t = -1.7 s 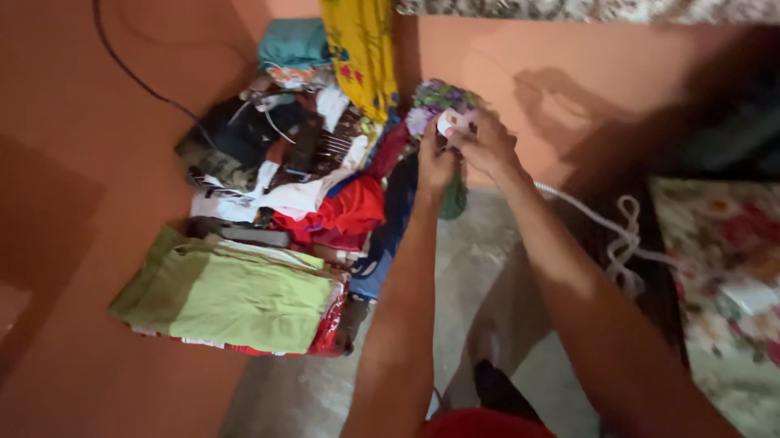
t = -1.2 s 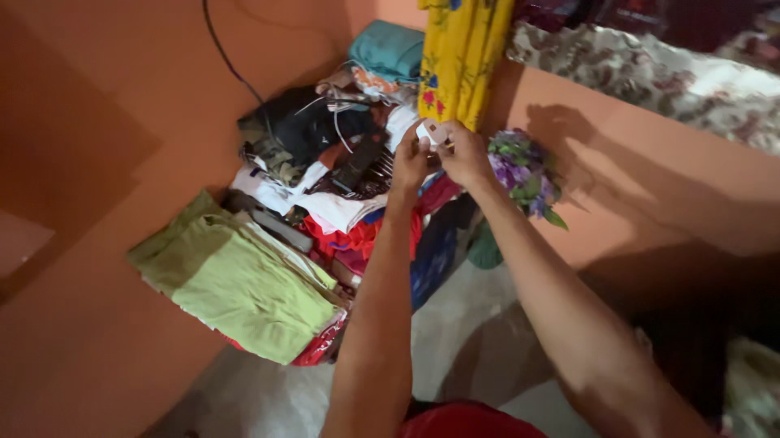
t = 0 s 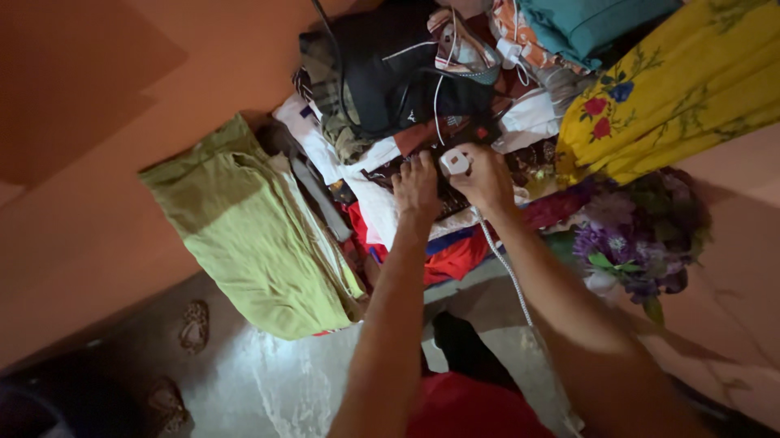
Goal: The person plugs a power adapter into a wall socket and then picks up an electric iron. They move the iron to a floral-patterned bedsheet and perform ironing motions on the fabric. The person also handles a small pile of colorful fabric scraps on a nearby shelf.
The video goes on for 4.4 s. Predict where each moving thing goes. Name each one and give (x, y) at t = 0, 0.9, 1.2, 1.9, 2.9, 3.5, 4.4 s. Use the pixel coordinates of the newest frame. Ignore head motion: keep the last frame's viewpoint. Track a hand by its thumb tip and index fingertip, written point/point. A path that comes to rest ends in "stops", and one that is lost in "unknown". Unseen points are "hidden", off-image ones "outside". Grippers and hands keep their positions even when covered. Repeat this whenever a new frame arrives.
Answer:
white power plug: (455, 163) (435, 172) (432, 176) (434, 176) (546, 224) stops
white braided power cord: (524, 307) (511, 306) (515, 304) (507, 303) (531, 336) (578, 388) (628, 400)
left hand: (431, 198)/(425, 157) (450, 165)/(427, 174) (449, 160)/(439, 162) (450, 165)/(431, 159) (548, 303)/(554, 293) (605, 426)/(611, 422) (626, 386)/(625, 379)
right hand: (452, 173)/(452, 157) (442, 186)/(447, 155) (461, 181)/(465, 179) (460, 180)/(459, 180) (544, 298)/(560, 294) (620, 423)/(644, 418) outside

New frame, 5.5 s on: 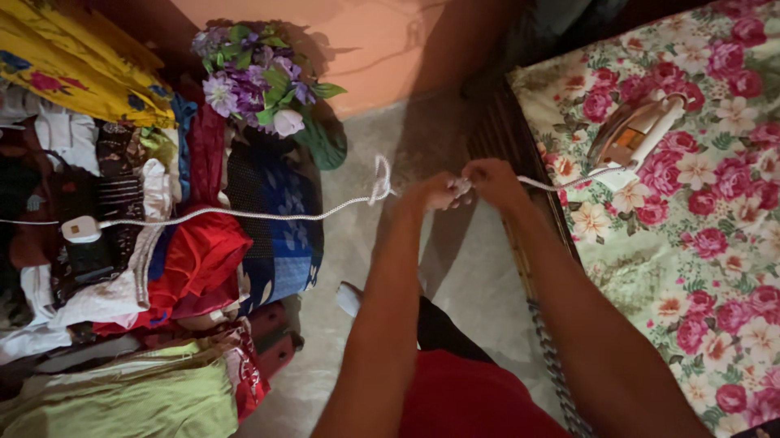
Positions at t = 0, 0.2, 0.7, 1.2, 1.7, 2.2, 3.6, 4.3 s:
white braided power cord: (456, 186) (461, 184) (436, 181) (415, 186) (421, 173) (406, 178) (407, 164) (410, 178)
left hand: (463, 191)/(463, 199) (464, 181)/(464, 192) (447, 184)/(430, 186) (395, 191)/(394, 185) (416, 167)/(400, 158) (406, 168)/(399, 166) (397, 156)/(395, 146) (408, 166)/(404, 178)
right hand: (473, 177)/(467, 175) (478, 176)/(474, 168) (454, 190)/(445, 189) (432, 198)/(425, 200) (416, 171)/(417, 165) (405, 154)/(408, 133) (425, 144)/(426, 146) (400, 144)/(399, 143)

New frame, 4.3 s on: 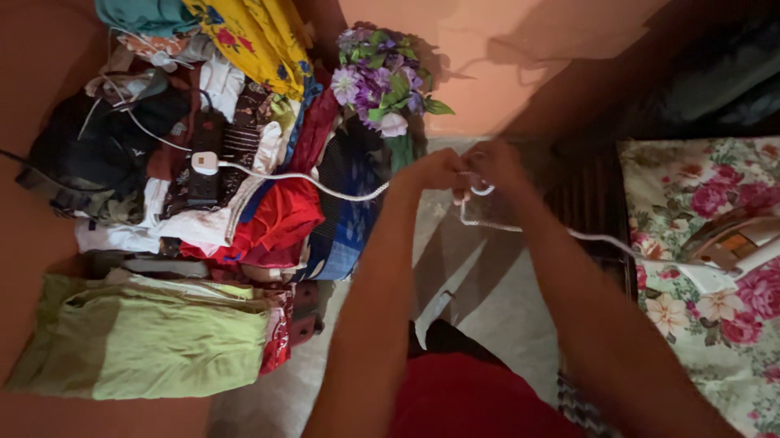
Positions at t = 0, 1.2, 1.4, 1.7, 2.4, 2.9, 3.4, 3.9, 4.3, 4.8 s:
white braided power cord: (469, 195) outside stops
left hand: (475, 183)/(467, 193) (276, 164)/(276, 162) (262, 182)/(209, 171) (263, 205)/(228, 181) (173, 139)/(171, 138) outside outside unknown
right hand: (469, 160)/(468, 159) (326, 160)/(321, 160) (281, 164)/(281, 159) (251, 166)/(269, 131) (186, 142)/(211, 140) outside outside unknown

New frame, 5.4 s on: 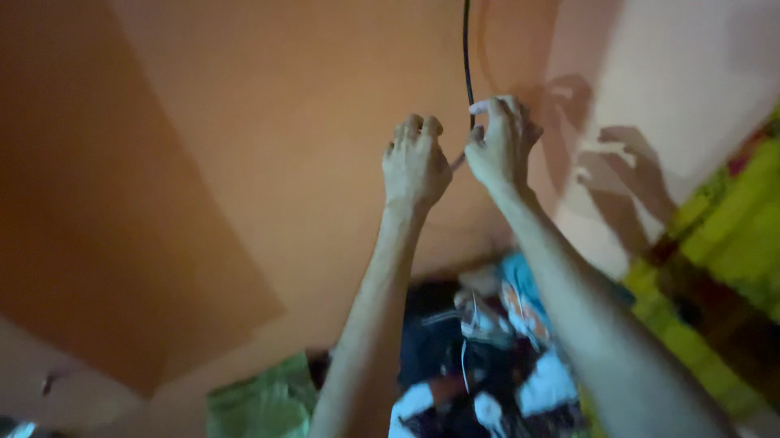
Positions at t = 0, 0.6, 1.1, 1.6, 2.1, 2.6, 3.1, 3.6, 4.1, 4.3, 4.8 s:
left hand: (437, 146)/(436, 131) (508, 339)/(511, 322) outside outside outside outside/(554, 435) (580, 408)/(581, 364) (537, 382)/(540, 379) (551, 401)/(551, 398) (552, 403)/(550, 400) outside
right hand: (479, 132)/(476, 113) (534, 318)/(517, 302) outside outside outside outside/(579, 426) (563, 411)/(565, 394) (579, 429)/(562, 398) (556, 423)/(550, 394) (543, 426)/(546, 410) outside/(555, 435)

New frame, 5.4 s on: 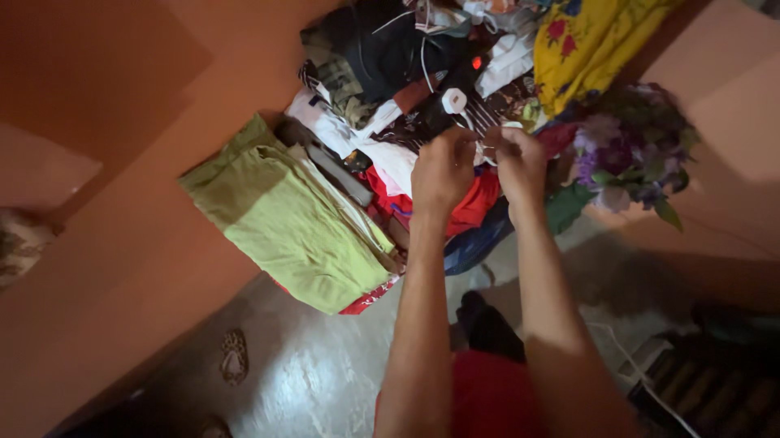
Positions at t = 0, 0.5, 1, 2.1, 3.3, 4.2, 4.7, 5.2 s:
left hand: (470, 143)/(474, 136) (629, 248)/(631, 235) outside outside outside outside outside outside
right hand: (499, 142)/(487, 132) (640, 243)/(635, 224) outside outside outside outside outside outside

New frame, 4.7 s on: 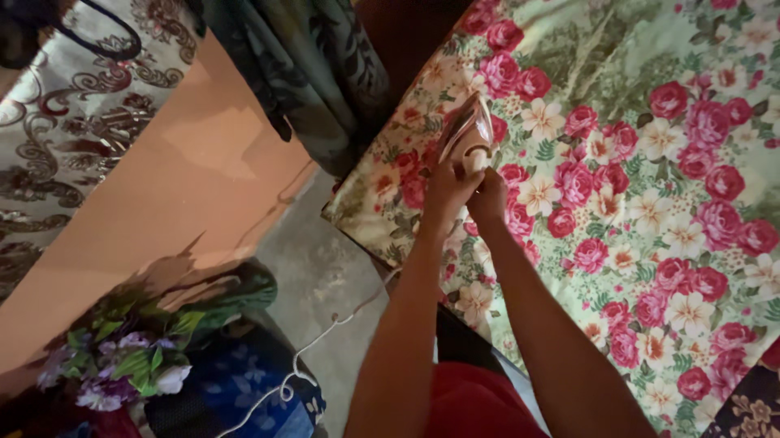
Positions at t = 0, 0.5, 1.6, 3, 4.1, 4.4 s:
white electric iron: (469, 150) (470, 158) (471, 156) (472, 178) (464, 177) (462, 176)
left hand: (481, 173)/(465, 166) (477, 197)/(459, 183) (468, 205)/(462, 179) (467, 201)/(471, 211) (460, 200)/(455, 207) (459, 201)/(449, 201)
right hand: (468, 180)/(474, 181) (472, 192)/(474, 189) (473, 210)/(484, 188) (482, 202)/(470, 201) (472, 204)/(462, 209) (469, 203)/(460, 208)

